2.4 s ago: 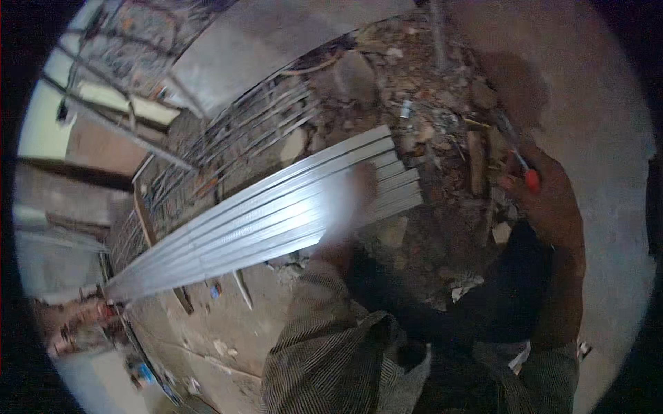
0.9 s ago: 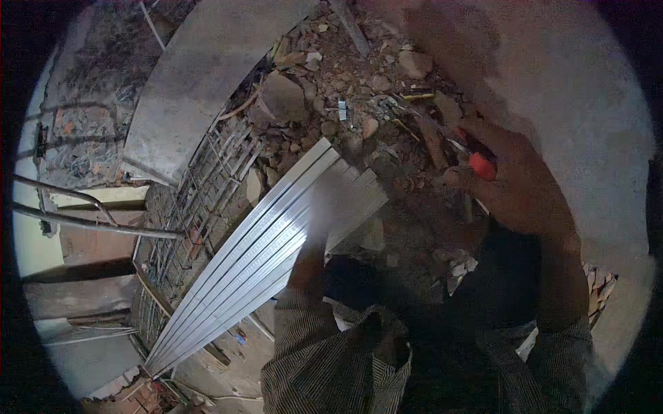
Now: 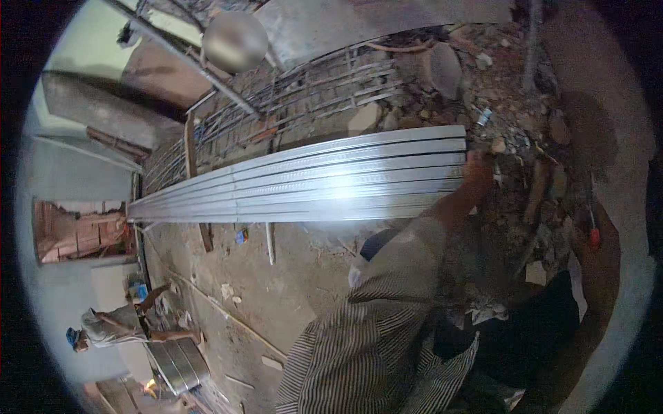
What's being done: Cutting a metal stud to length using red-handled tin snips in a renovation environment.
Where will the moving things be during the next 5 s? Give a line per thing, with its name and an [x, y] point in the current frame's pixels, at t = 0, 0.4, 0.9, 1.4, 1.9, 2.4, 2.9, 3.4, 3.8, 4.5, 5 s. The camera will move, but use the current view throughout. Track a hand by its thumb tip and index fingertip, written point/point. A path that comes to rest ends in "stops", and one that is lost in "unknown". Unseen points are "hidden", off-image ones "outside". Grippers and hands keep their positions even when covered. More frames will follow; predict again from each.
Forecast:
red-handled tin snips: [594, 228] [595, 225] [585, 227] [577, 219] [564, 216] [518, 214] [508, 195] [507, 198] [507, 206] [503, 211] [513, 205]
long silver metal stud: [295, 193] [295, 193] [310, 190] [313, 189] [313, 195] [320, 205] [328, 216] [332, 221] stops
left hand: [496, 179]/[493, 160] [492, 173]/[489, 158] [484, 186]/[482, 172] [459, 196]/[460, 167] [444, 195]/[448, 179] [442, 197]/[442, 182] [445, 208]/[444, 192] [444, 205]/[444, 190] [445, 211]/[442, 195] [450, 205]/[447, 190] [451, 216]/[448, 196]
right hand: [573, 234]/[584, 203] [575, 219]/[588, 192] [573, 228]/[591, 200] [564, 222]/[583, 192] [549, 222]/[566, 188] [519, 223]/[522, 219] [509, 204]/[509, 199] [510, 206]/[505, 199] [506, 213]/[506, 215] [514, 220]/[515, 213] [519, 215]/[514, 216]

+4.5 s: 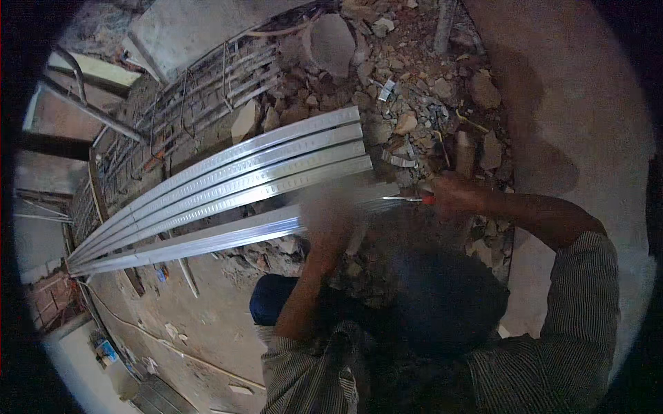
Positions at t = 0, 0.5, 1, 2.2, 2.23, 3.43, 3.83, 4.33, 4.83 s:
red-handled tin snips: [424, 200] [436, 192] [435, 187] [429, 195] [428, 195] [418, 226] [420, 245] [432, 302] [411, 331]
long silver metal stud: [236, 235] [247, 234] [247, 237] [243, 237] [243, 238] [219, 204] [187, 220] [146, 272] [128, 317]
left hand: [352, 209]/[346, 192] [355, 224]/[346, 202] [345, 217]/[341, 203] [352, 213]/[342, 198] [351, 213]/[342, 198] [343, 182]/[339, 161] [337, 168]/[328, 155] [329, 182]/[320, 154] [319, 218]/[305, 186]
right hand: [439, 208]/[439, 200] [444, 203]/[439, 203] [443, 195]/[438, 194] [430, 206]/[434, 195] [428, 206]/[434, 196] [411, 244]/[418, 252] [428, 251]/[408, 266] [422, 335]/[395, 317] [420, 327]/[374, 327]

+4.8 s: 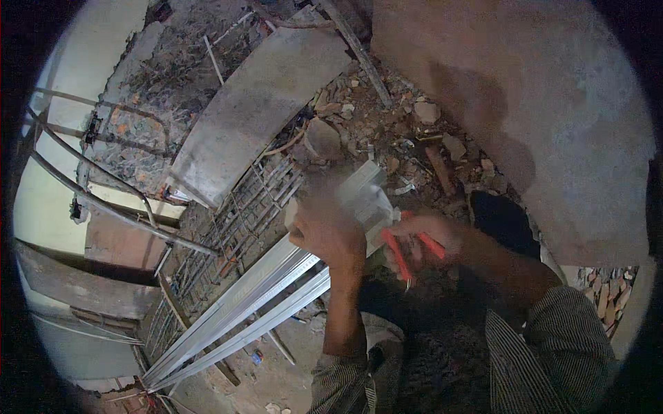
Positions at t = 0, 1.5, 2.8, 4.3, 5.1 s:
red-handled tin snips: [402, 234] [396, 237] [406, 228] [412, 221] [412, 221]
long silver metal stud: [257, 292] [257, 302] [274, 299] stops
left hand: [344, 209]/[331, 193] [361, 220]/[347, 208] [382, 231]/[370, 209] [383, 226]/[370, 212] [388, 223]/[375, 209]
right hand: [399, 225]/[387, 244] [384, 229]/[384, 243] [396, 240]/[401, 242] [406, 231]/[409, 231] [413, 237]/[408, 226]

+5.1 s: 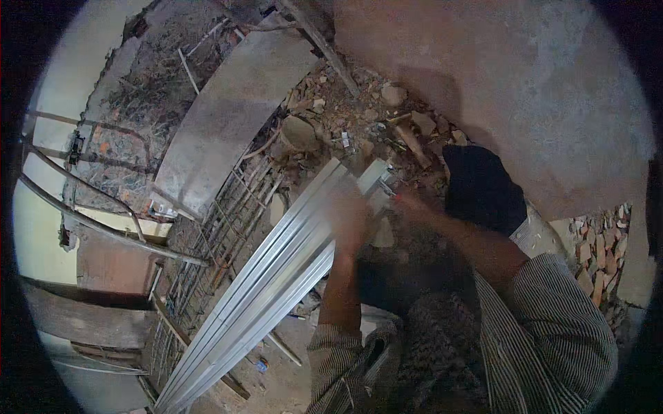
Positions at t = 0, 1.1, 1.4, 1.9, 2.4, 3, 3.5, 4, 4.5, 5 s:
red-handled tin snips: [394, 194] [398, 202] [404, 201] [400, 205] [396, 202] [398, 201] [392, 201] [396, 201] [385, 205] [386, 203]
left hand: [370, 194]/[355, 182] [384, 202]/[362, 193] [376, 208]/[361, 196] [381, 205]/[369, 196] [374, 200]/[359, 199] [376, 215]/[358, 192] [363, 203]/[350, 184] [362, 216]/[343, 204] [343, 222]/[342, 214] [357, 220]/[354, 206]
right hand: [397, 208]/[391, 200] [397, 208]/[397, 209] [399, 211]/[408, 214] [395, 208]/[409, 207] [389, 213]/[401, 212] [400, 212]/[409, 211] [390, 206]/[388, 210] [393, 212]/[396, 202] [382, 218]/[381, 213] [379, 212]/[374, 204]

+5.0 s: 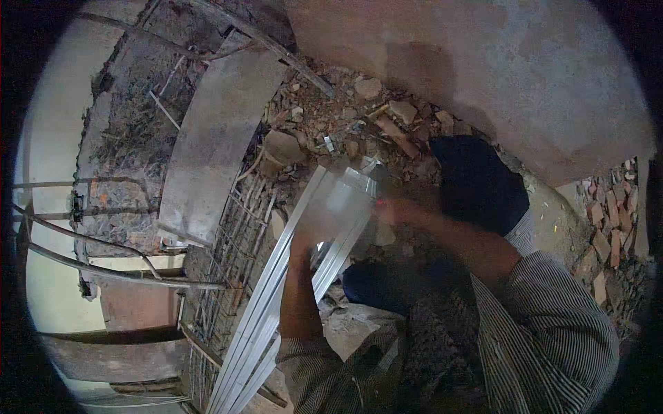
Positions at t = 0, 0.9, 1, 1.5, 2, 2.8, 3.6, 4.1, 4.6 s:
red-handled tin snips: [378, 202] [376, 201] [378, 201] [379, 202] [383, 204] [392, 202] [391, 197] [392, 191] [409, 147]
long silver metal stud: [277, 304] [278, 303] [278, 300] [279, 298] [281, 297] [278, 295] [286, 295] stops
left hand: [347, 229]/[343, 214] [354, 215]/[329, 201] [354, 215]/[330, 202] [351, 218]/[337, 204] [345, 218]/[335, 205] [340, 210]/[327, 198] [373, 224]/[364, 222] [373, 221]/[363, 221] [365, 216]/[354, 222]
right hand: [372, 213]/[367, 205] [378, 215]/[380, 215] [378, 213]/[384, 213] [381, 216]/[382, 206] [380, 210]/[376, 208] [392, 221]/[398, 212] [382, 207]/[391, 198] [385, 201]/[388, 196] [401, 153]/[397, 143]

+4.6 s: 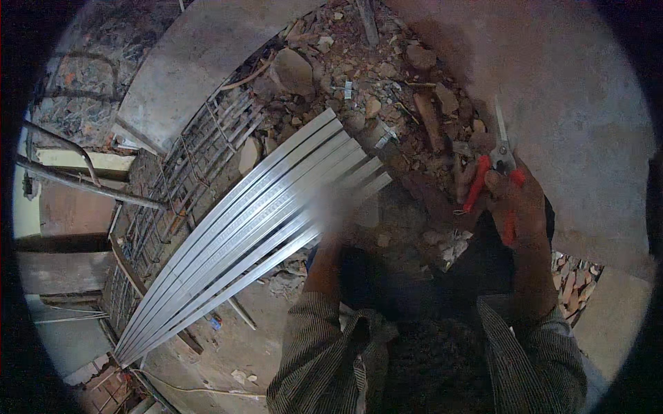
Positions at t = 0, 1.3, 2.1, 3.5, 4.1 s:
red-handled tin snips: [500, 168] [474, 145] [411, 139] [411, 164] [406, 161]
long silver metal stud: [249, 250] [233, 263] [253, 234] [277, 237] [274, 233]
left hand: [360, 190]/[344, 190] [337, 193]/[330, 181] [329, 192]/[323, 179] [344, 210]/[338, 193] [356, 202]/[343, 187]
right hand: [494, 170]/[482, 151] [469, 178]/[465, 153] [423, 138]/[397, 135] [422, 164]/[413, 162] [417, 165]/[408, 156]

